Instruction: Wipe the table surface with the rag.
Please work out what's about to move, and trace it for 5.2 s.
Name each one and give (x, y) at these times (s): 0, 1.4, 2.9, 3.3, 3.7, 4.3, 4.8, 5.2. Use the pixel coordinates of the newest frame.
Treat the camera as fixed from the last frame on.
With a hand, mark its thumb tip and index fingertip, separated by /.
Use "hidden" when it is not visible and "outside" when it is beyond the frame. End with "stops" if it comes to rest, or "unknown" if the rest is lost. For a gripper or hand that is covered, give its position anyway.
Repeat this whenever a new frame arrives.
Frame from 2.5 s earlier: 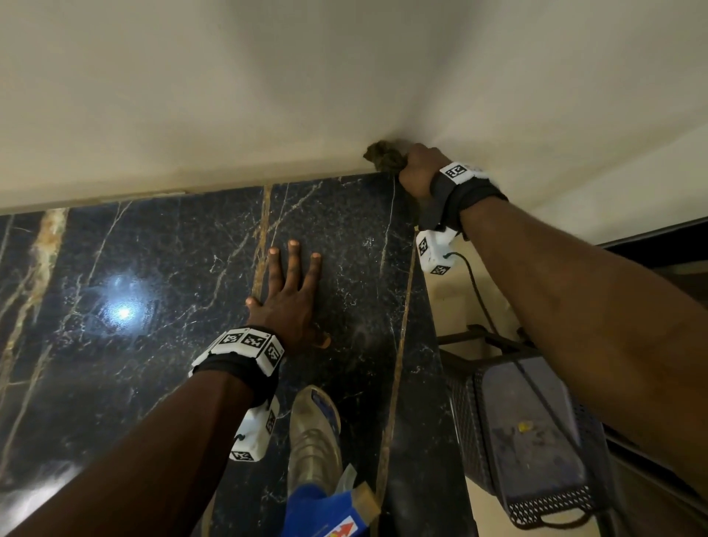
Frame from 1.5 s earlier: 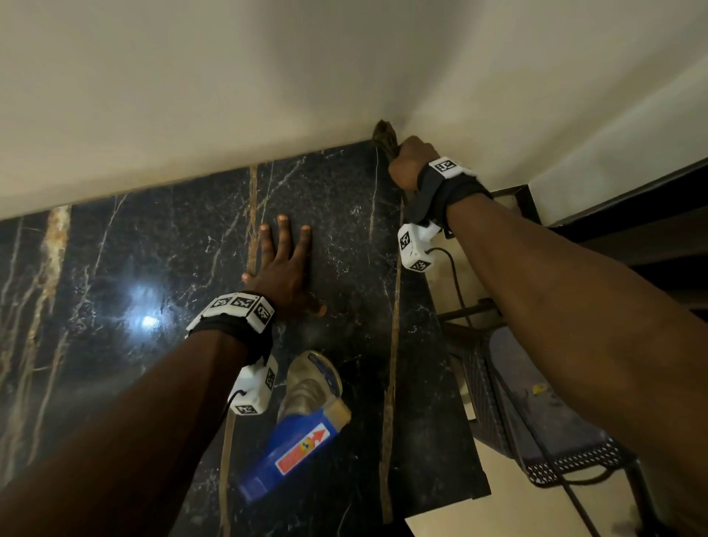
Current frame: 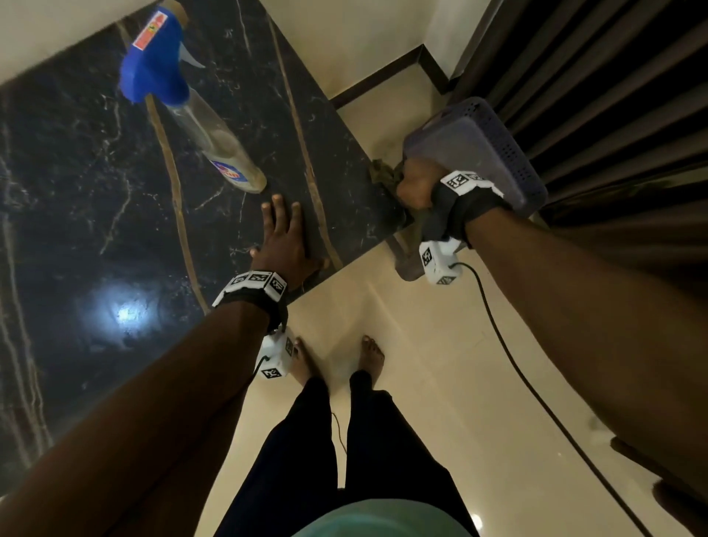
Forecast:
dark olive rag: (386, 176) (425, 205) (387, 239) (305, 297) (323, 285) (255, 333) (222, 355) (208, 366)
left hand: (325, 264)/(293, 207) (303, 285)/(294, 211) (228, 330)/(255, 272) (228, 329)/(257, 271) (227, 328)/(256, 272) (223, 328)/(251, 286) (127, 394)/(166, 337) (114, 402)/(152, 342)
right hand: (407, 187)/(410, 191) (406, 222)/(423, 222) (362, 257)/(374, 254) (293, 315)/(304, 301) (301, 302)/(317, 288) (234, 345)/(242, 330) (201, 371)/(212, 350) (188, 378)/(201, 358)

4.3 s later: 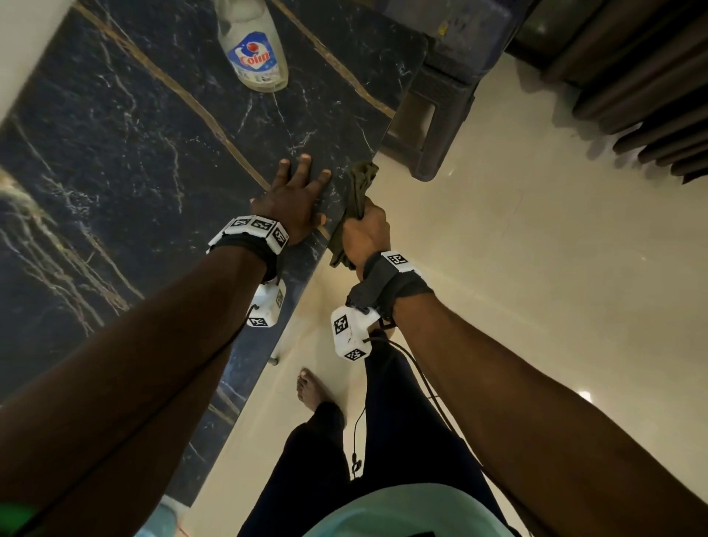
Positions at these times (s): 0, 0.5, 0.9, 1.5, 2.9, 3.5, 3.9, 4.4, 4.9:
dark olive rag: (355, 199) (339, 229) (331, 248) (318, 269) (244, 409) (231, 432) (214, 474) (212, 478) (193, 440)
left hand: (321, 221)/(324, 173) (274, 315)/(278, 253) (266, 330)/(269, 260) (266, 329)/(272, 266) (216, 407)/(235, 357) (175, 471)/(174, 397) (175, 470)/(173, 396) (174, 472)/(172, 397) (178, 475)/(151, 418)
right hand: (344, 217)/(341, 207) (329, 252)/(326, 235) (321, 265)/(319, 249) (303, 287)/(307, 270) (235, 430)/(234, 411) (216, 461)/(227, 427) (199, 503)/(208, 473) (197, 508)/(206, 474) (202, 472)/(196, 449)

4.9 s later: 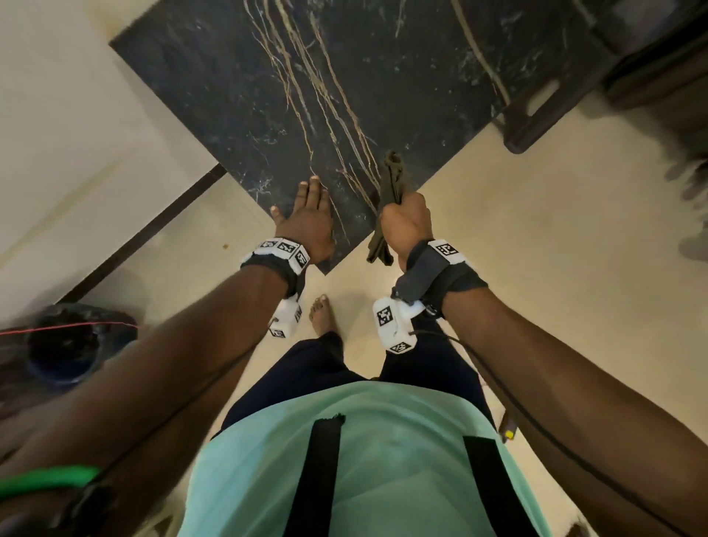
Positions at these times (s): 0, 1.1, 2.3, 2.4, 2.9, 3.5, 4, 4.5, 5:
dark olive rag: (391, 190) (244, 212) (331, 280) (322, 272) (310, 257) (288, 231) (246, 192) (224, 167) (195, 135)
left hand: (329, 243)/(322, 190) (369, 197)/(322, 193) (368, 207)/(341, 208) (368, 207)/(336, 205) (370, 205)/(322, 201) (371, 197)/(317, 198) (346, 180)/(301, 181) (338, 163)/(276, 164) (338, 162)/(274, 163)
right hand: (390, 217)/(382, 205) (250, 168)/(243, 207) (310, 262)/(323, 275) (303, 254)/(316, 265) (292, 233)/(306, 249) (277, 214)/(282, 226) (230, 173)/(236, 188) (209, 149)/(216, 158) (181, 124)/(188, 129)

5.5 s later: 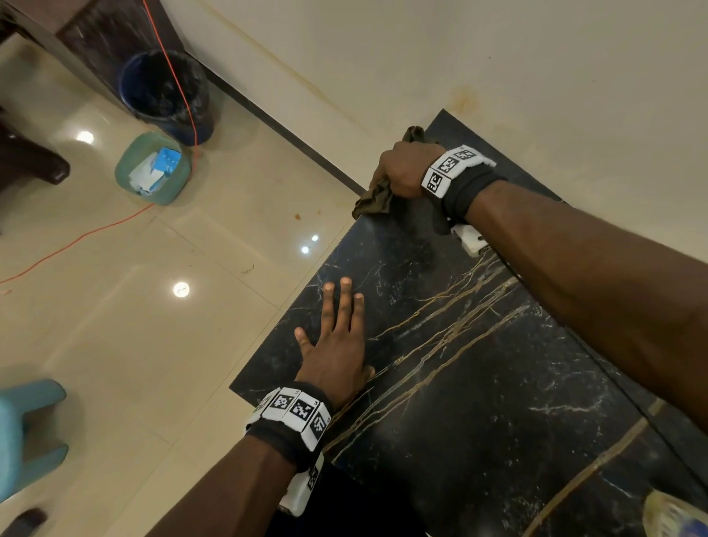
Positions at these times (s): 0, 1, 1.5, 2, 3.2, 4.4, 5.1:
dark olive rag: (377, 197) (408, 157) (417, 138) (426, 102) (461, 126) (498, 146) (581, 210)
left hand: (372, 370)/(356, 295) (419, 304)/(413, 225) (426, 298)/(415, 223) (454, 275)/(441, 195) (452, 278)/(439, 196) (534, 325)/(521, 252) (541, 344)/(518, 252)
right hand: (389, 181)/(376, 187) (417, 145)/(404, 151) (432, 126)/(418, 132) (456, 108)/(440, 112) (484, 136)/(474, 135) (522, 161)/(504, 162) (608, 227)/(583, 223)

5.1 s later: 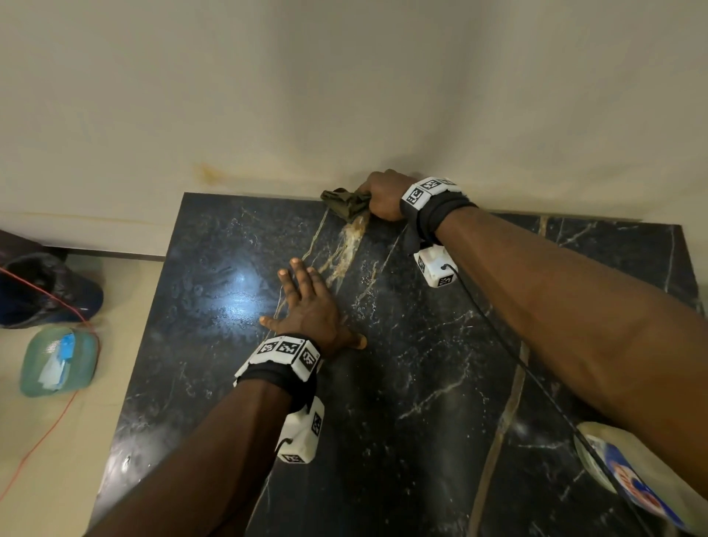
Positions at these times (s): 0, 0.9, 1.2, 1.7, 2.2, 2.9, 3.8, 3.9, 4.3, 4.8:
dark olive rag: (347, 203) (380, 208) (395, 208) (471, 212) (456, 211) (527, 218) (572, 223) (574, 223) (638, 229) (682, 219)
left hand: (369, 349)/(311, 274) (458, 339)/(426, 264) (491, 356)/(451, 274) (489, 355)/(450, 275) (492, 356)/(450, 274) (572, 328)/(540, 267) (609, 360)/(557, 275) (608, 360)/(557, 276) (606, 360)/(557, 276) (615, 360)/(623, 290)
right hand: (376, 204)/(363, 210) (411, 208)/(386, 207) (427, 210)/(403, 208) (501, 212)/(485, 222) (488, 211)/(474, 222) (564, 220)/(532, 215) (608, 225)/(586, 228) (609, 227)/(579, 224) (673, 232)/(645, 224) (699, 242)/(684, 243)

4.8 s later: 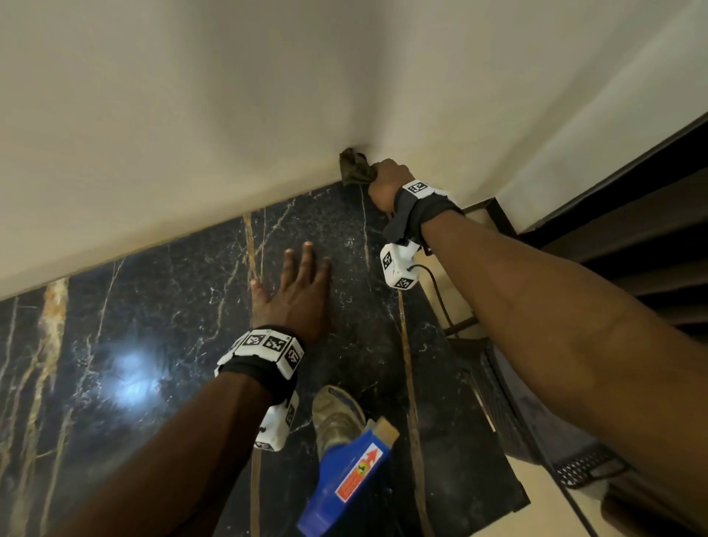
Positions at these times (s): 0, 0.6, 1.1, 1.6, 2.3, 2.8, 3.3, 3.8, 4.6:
dark olive rag: (357, 168) (392, 223) (391, 239) (424, 297) (441, 340) (444, 353) (456, 369) (471, 392) (516, 475)
left hand: (334, 319)/(321, 256) (354, 349)/(350, 268) (353, 350)/(352, 270) (352, 350)/(353, 271) (331, 333)/(320, 287) (338, 487)/(312, 496) (456, 520)/(431, 420) (453, 522)/(425, 421) (449, 526)/(424, 423)
right hand: (376, 183)/(374, 186) (406, 247)/(406, 250) (404, 258)/(409, 257) (434, 321)/(439, 322) (457, 371)/(453, 357) (457, 385)/(458, 372) (470, 396)/(465, 383) (485, 421)/(484, 410) (538, 497)/(546, 516)

